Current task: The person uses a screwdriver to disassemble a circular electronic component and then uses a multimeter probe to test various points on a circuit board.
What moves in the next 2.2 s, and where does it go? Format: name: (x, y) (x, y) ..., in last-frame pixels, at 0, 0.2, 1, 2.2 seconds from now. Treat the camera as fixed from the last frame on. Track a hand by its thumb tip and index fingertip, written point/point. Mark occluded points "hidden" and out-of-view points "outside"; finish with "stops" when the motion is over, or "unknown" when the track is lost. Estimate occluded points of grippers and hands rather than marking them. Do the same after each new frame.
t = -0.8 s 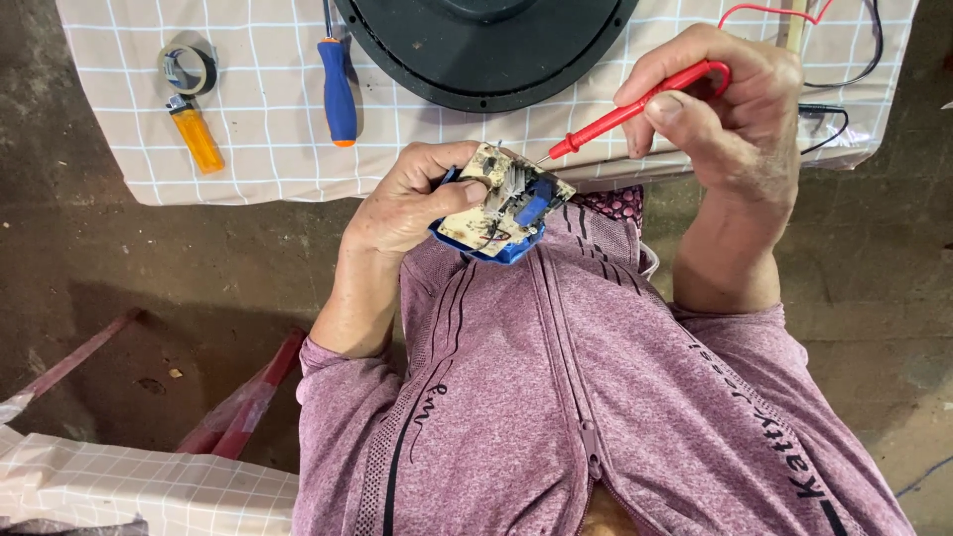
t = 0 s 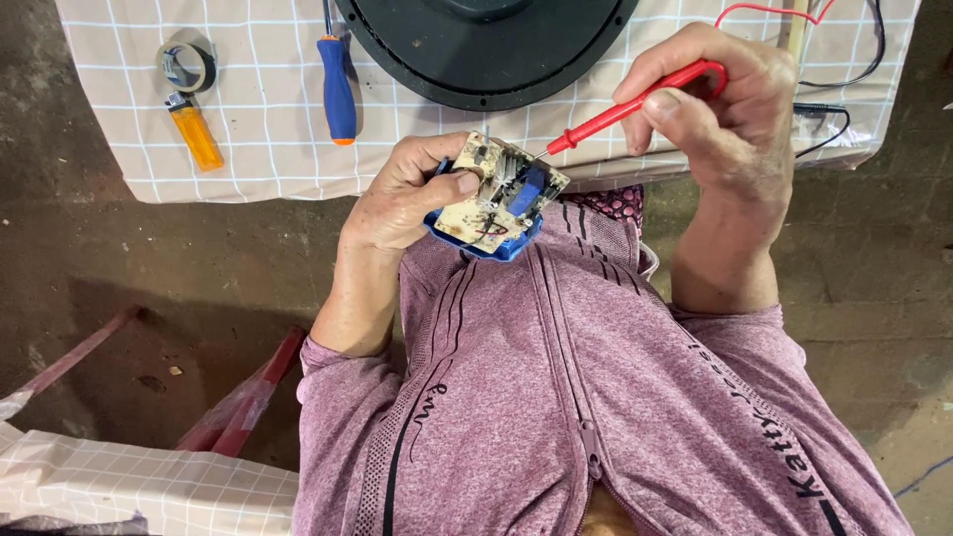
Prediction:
circuit board with blue casing: (496, 198) (494, 195) (488, 189) (476, 181)
left hand: (480, 181)/(500, 171) (477, 179)/(498, 168) (468, 174)/(489, 152) (451, 161)/(458, 121)

